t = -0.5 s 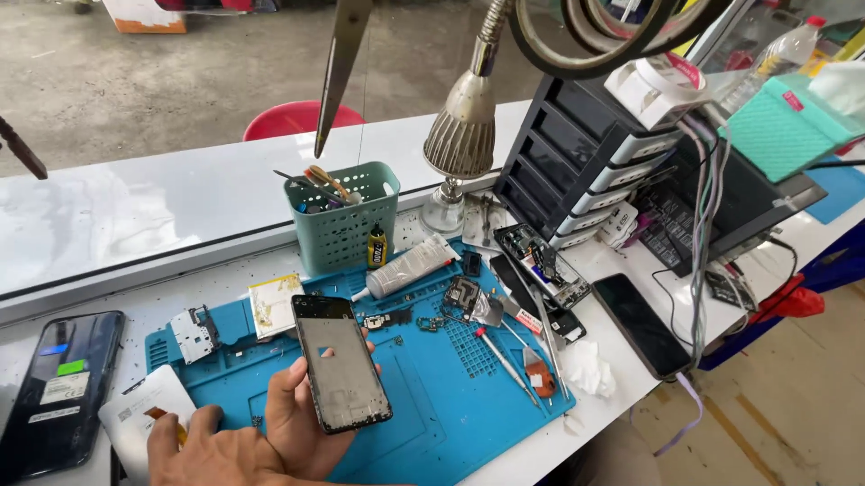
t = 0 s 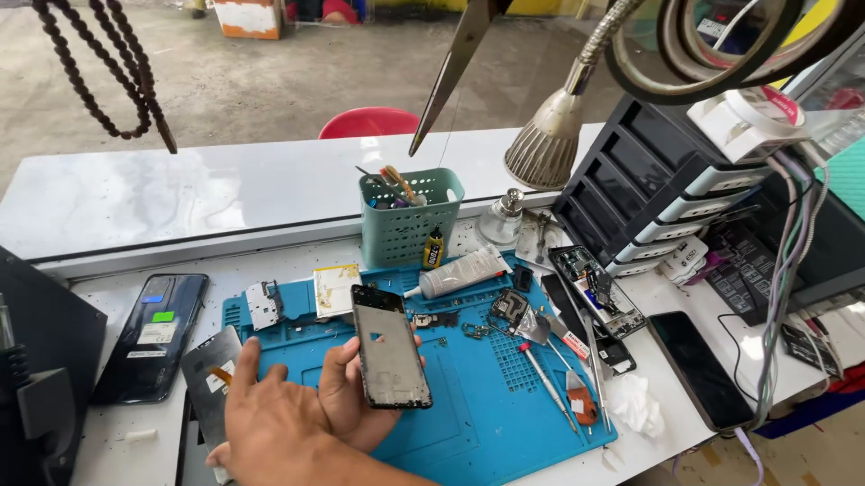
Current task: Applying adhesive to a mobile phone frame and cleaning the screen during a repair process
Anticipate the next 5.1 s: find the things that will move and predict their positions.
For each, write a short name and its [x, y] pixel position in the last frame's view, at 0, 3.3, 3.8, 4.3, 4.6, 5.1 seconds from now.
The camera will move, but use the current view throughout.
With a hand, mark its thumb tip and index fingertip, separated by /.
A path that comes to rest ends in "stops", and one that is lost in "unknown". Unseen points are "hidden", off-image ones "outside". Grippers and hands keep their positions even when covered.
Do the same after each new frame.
black phone frame with grey inner plate: [391, 348] [403, 372] [409, 376] [409, 377] [405, 382] [408, 386]
phone screen panel with orange flex cable: [216, 385] hidden hidden [502, 432] stops
left hand: [355, 339]/[400, 316] [370, 363]/[419, 349] [376, 370]/[429, 356] stops

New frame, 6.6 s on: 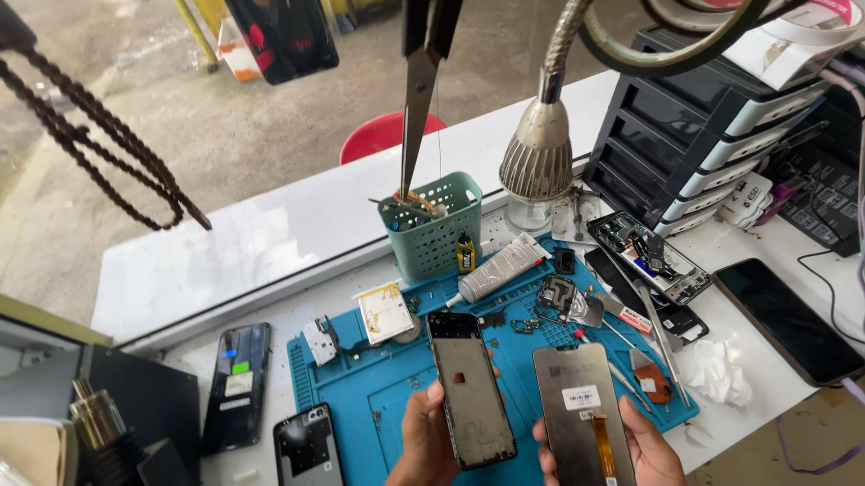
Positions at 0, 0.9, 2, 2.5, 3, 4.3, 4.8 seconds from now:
black phone frame with grey inner plate: [470, 390] [466, 388] [467, 379] [474, 377] [495, 378] [469, 367] [468, 367]
phone screen panel with orange flex cable: [584, 418] [544, 338] [536, 348] [529, 352] [514, 353] [496, 364] [492, 365]
left hand: [439, 381]/[481, 354] [445, 382]/[476, 347] [472, 411]/[469, 343] [482, 407]/[475, 351] [507, 408]/[500, 356] [494, 402]/[493, 362] [493, 399]/[487, 343]
right hand: [624, 394]/[543, 407] [550, 352]/[536, 298] [541, 388]/[530, 307] [532, 391]/[522, 311] [520, 390]/[508, 316] [496, 394]/[496, 325] [493, 397]/[493, 327]

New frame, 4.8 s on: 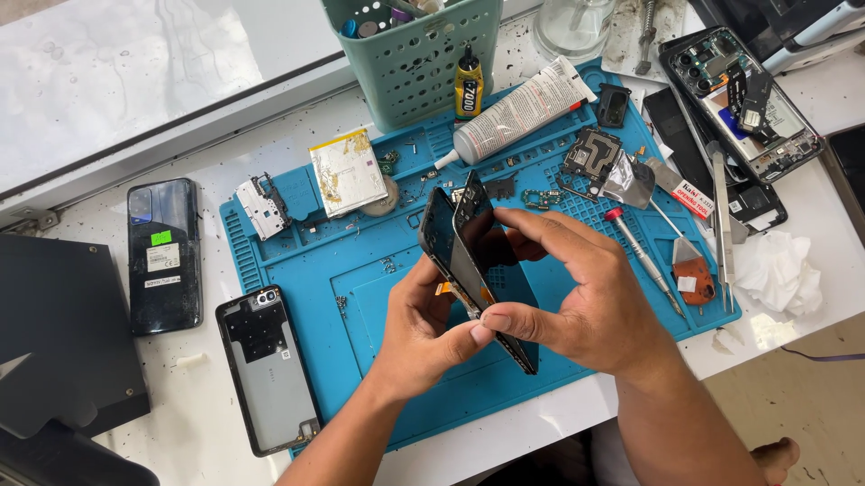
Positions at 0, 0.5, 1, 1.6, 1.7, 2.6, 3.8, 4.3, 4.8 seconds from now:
black phone frame with grey inner plate: [456, 267] [454, 268] [455, 268] [455, 268] [454, 267] [469, 278] [467, 291] [439, 281] [430, 271]
phone screen panel with orange flex cable: [492, 269] [490, 270] [487, 270] [486, 271] [485, 271] [479, 276] [476, 282] [447, 274] [438, 267]
left hand: [489, 321]/[486, 230] [489, 322]/[485, 232] [486, 322]/[485, 225] [484, 324]/[475, 223] [486, 324]/[473, 222] [488, 323]/[475, 226] [478, 319]/[484, 245] [441, 293]/[460, 246] [401, 273]/[453, 229]
right hand: [489, 318]/[499, 209] [486, 321]/[493, 213] [485, 328]/[491, 213] [489, 326]/[493, 211] [489, 327]/[491, 214] [489, 334]/[484, 220] [511, 289]/[477, 241] [506, 310]/[465, 271] [505, 386]/[470, 305]

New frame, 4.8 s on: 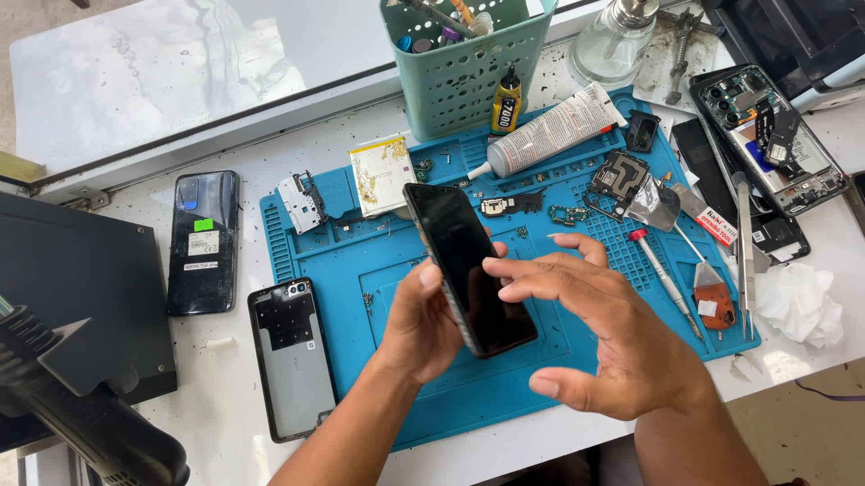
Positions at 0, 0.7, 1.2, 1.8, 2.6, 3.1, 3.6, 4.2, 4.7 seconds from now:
black phone frame with grey inner plate: [462, 273] [460, 270] [451, 264] [474, 298] [479, 306] [464, 288] [458, 282] [488, 269] [474, 269]
phone screen panel with orange flex cable: [470, 270] [462, 269] [452, 263] [490, 298] [493, 306] [466, 288] [459, 282] [488, 269] [474, 269]
left hand: [437, 272]/[485, 235] [411, 259]/[477, 224] [413, 265]/[478, 228] [472, 332]/[508, 310] [478, 339]/[481, 336] [431, 305]/[495, 241] [430, 305]/[485, 256] [435, 288]/[479, 250] [470, 280]/[483, 251]
right hand: [534, 384]/[503, 306] [510, 339]/[501, 308] [490, 367]/[488, 338] [502, 354]/[496, 269] [503, 349]/[495, 279] [523, 295]/[527, 252] [501, 319]/[512, 259] [518, 324]/[519, 259] [523, 305]/[534, 251]

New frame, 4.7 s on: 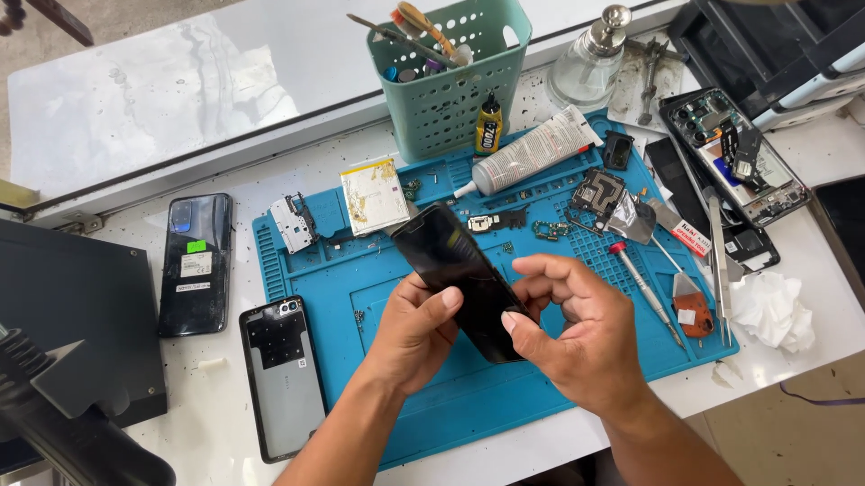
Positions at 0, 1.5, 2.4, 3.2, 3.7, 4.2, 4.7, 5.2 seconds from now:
black phone frame with grey inner plate: [459, 283] [461, 313] [463, 314] [464, 315] [464, 318] [472, 325] [462, 303] [454, 298]
phone screen panel with orange flex cable: [459, 283] [451, 313] [451, 314] [452, 316] [455, 318] [465, 325] [456, 303] [450, 303]
left hand: [456, 294]/[469, 267] [441, 299]/[437, 301] [441, 300]/[441, 297] [441, 301]/[442, 295] [445, 305]/[448, 300] [457, 314]/[464, 289] [457, 306]/[458, 294] [439, 304]/[439, 277]
right hand: [507, 318]/[516, 266] [526, 382]/[486, 298] [528, 379]/[488, 297] [528, 379]/[488, 297] [530, 377]/[489, 294] [529, 371]/[494, 286] [519, 370]/[506, 277] [800, 307]/[834, 283]

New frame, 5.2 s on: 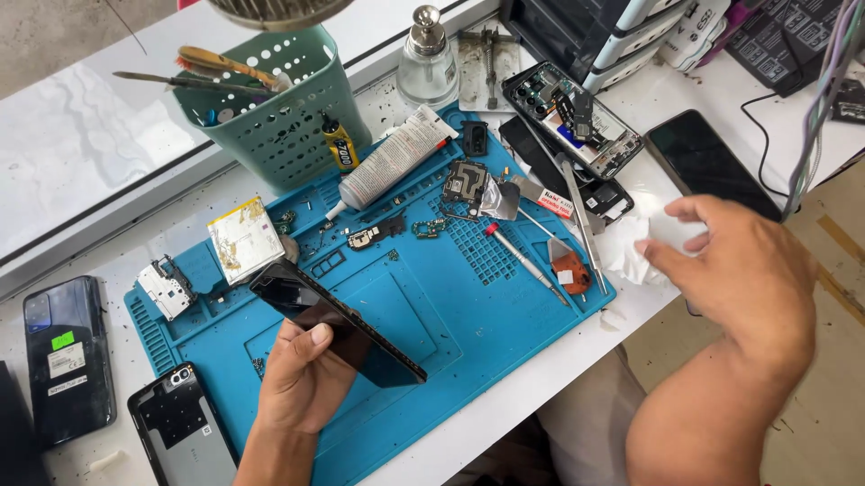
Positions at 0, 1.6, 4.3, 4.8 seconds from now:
black phone frame with grey inner plate: [342, 321] [353, 327] [358, 326] [358, 331]
phone screen panel with orange flex cable: [339, 327] [350, 328] [354, 327] [357, 331]
crumpled white tissue: [630, 248] outside [289, 485] [409, 104]
left hand: [325, 331]/[324, 305] [341, 330]/[340, 305] [347, 330]/[352, 301] [346, 330]/[356, 290]
right hand: [641, 245]/[666, 216] outside outside [412, 98]/[415, 94]

